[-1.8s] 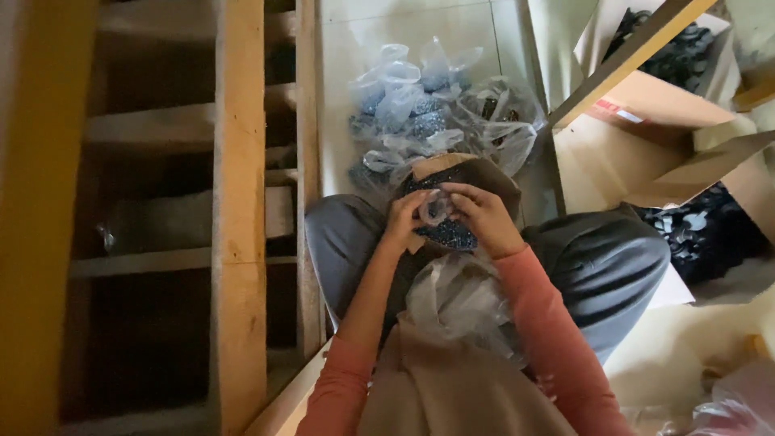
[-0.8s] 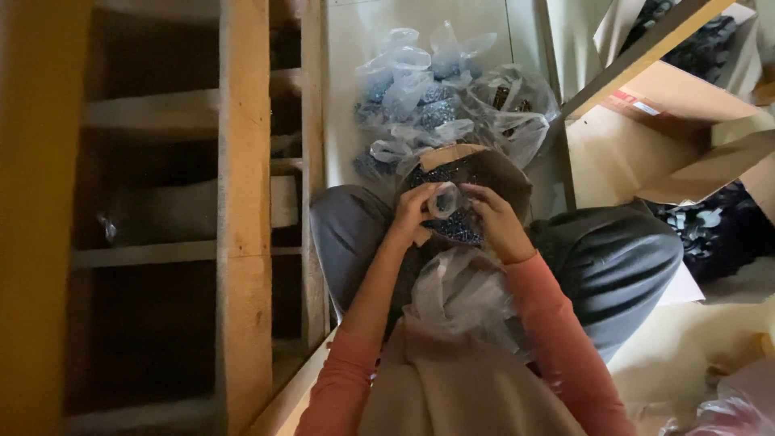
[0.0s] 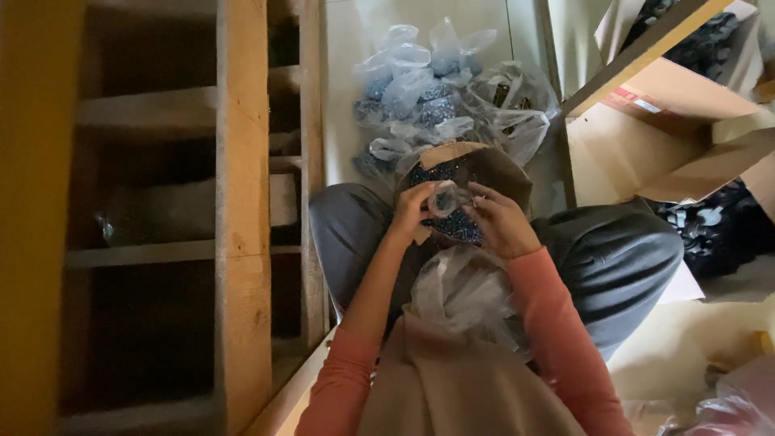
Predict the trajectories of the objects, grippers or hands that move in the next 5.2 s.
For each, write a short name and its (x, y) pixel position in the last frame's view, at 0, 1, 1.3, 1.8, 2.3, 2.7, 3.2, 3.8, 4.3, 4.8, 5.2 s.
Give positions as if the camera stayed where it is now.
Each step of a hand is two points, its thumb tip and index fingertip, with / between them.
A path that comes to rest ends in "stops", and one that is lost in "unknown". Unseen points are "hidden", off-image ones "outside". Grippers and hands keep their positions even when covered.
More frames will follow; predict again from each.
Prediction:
small clear plastic bag: (444, 199) (444, 199) (444, 197) (444, 197) (438, 186) (436, 170) (442, 171) (434, 185) (441, 191) stops
left hand: (434, 204)/(436, 208) (435, 181)/(440, 179) (435, 187)/(438, 178) (434, 179)/(441, 180) (426, 176)/(435, 173) (424, 165)/(433, 158) (430, 164)/(445, 157) (425, 176)/(433, 169) (429, 179)/(439, 174) stops
right hand: (468, 208)/(466, 196) (483, 196)/(480, 188) (458, 185)/(456, 189) (463, 191)/(470, 170) (458, 193)/(462, 189) (439, 218)/(447, 210) (439, 226)/(441, 217) (488, 189)/(475, 186) (495, 191)/(482, 188) (460, 190)/(450, 184) (452, 184)/(450, 178)

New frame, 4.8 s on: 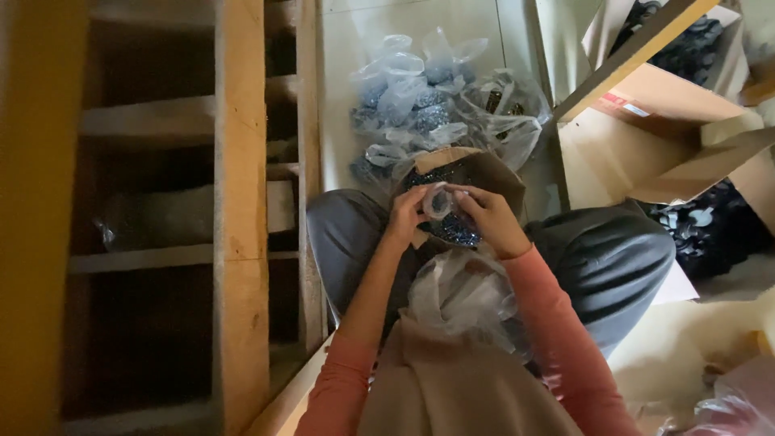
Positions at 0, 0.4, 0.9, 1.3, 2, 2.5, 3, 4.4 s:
handful of small bluish screws: (464, 210) (462, 208) (482, 217) (467, 209) hidden hidden hidden hidden
right hand: (456, 195)/(447, 189) (449, 190)/(447, 184) (481, 202)/(468, 200) (458, 182)/(453, 204) (445, 192)/(444, 190) (454, 193)/(449, 178) (452, 194)/(443, 181) (461, 186)/(456, 169)

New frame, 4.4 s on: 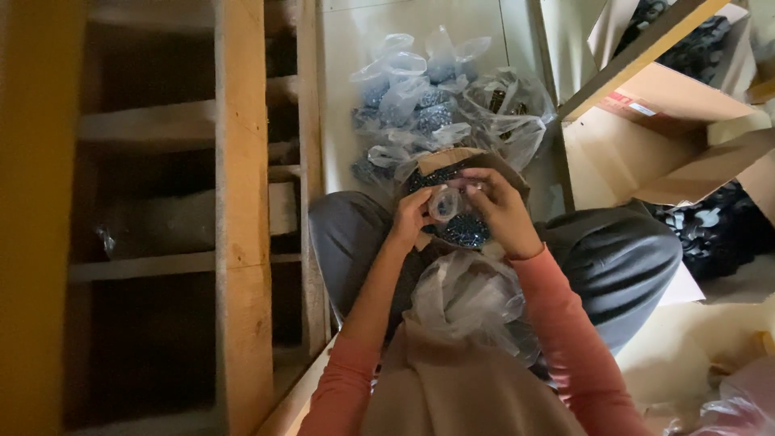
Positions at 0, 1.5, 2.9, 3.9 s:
small clear plastic bag: (444, 203) (446, 205) (442, 184) (440, 209)
left hand: (424, 185)/(441, 185) (431, 187)/(445, 188) (428, 178)/(439, 171) (434, 196)/(436, 195)
right hand: (467, 189)/(462, 172) (470, 186)/(465, 166) (443, 232)/(440, 211) (468, 208)/(463, 209)

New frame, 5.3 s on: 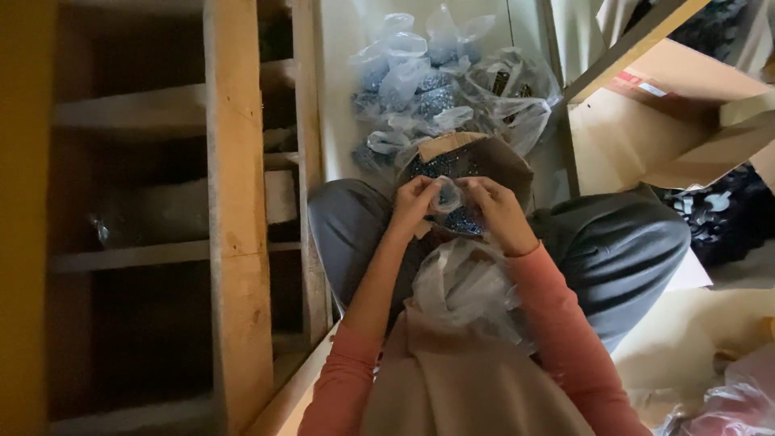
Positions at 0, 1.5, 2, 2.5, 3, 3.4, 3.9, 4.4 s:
handful of small bluish screws: (472, 206) hidden (470, 204) (472, 209) (471, 211) (470, 212) (469, 214) (459, 215)
right hand: (468, 179)/(458, 179) (455, 184)/(452, 181) (463, 192)/(455, 174) (463, 191)/(453, 178) (463, 188)/(460, 184) (466, 188)/(457, 173) (462, 194)/(443, 180) (451, 191)/(429, 174)

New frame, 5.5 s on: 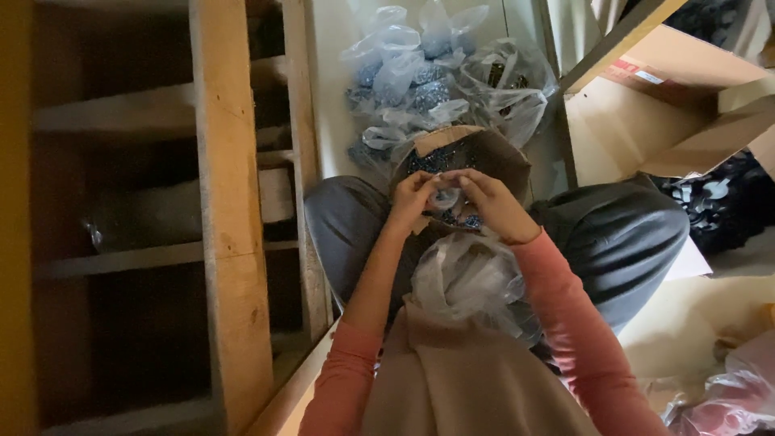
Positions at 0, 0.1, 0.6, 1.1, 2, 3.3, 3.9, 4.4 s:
small clear plastic bag: (444, 194) (444, 194) (445, 194) (445, 192) (439, 170) (447, 179) stops
handful of small bluish screws: hidden hidden hidden hidden hidden (469, 195) (483, 193) (487, 194)
left hand: (439, 178)/(441, 186) (436, 178)/(440, 186) (434, 181)/(438, 187) (435, 176)/(438, 185) (422, 158)/(426, 160) (434, 167)/(433, 169) (433, 173)/(433, 171) (454, 198)/(447, 182)
right hand: (458, 183)/(442, 178) (459, 180)/(442, 176) (453, 177)/(436, 170) (457, 177)/(435, 164) (464, 177)/(469, 177) (464, 199)/(461, 187) (495, 185)/(483, 183) (494, 171)/(482, 172)

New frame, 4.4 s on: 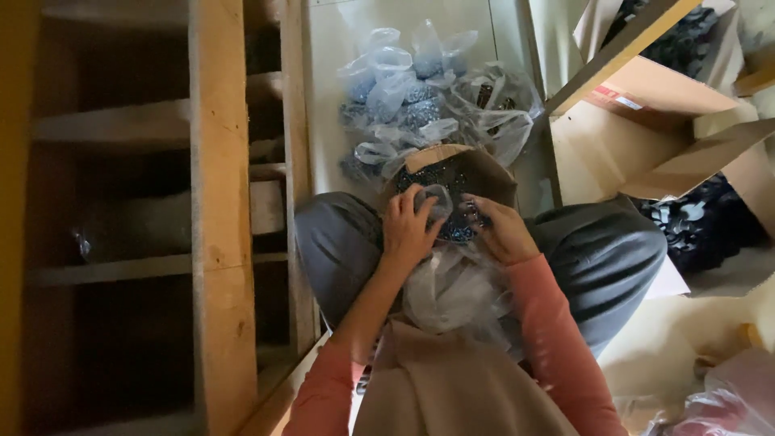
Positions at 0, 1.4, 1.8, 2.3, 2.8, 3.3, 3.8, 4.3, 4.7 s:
left hand: (440, 216)/(433, 200) (433, 207)/(430, 217) (434, 208)/(431, 216) (436, 208)/(429, 214) (436, 209)/(429, 215) (440, 210)/(433, 216) stops
right hand: (479, 192)/(468, 192) (446, 189)/(441, 178) (475, 188)/(461, 190) (446, 194)/(441, 187) (449, 186)/(440, 188) (470, 179)/(462, 184) (463, 186)/(457, 182) (446, 185)/(442, 179) (447, 187)/(441, 180)

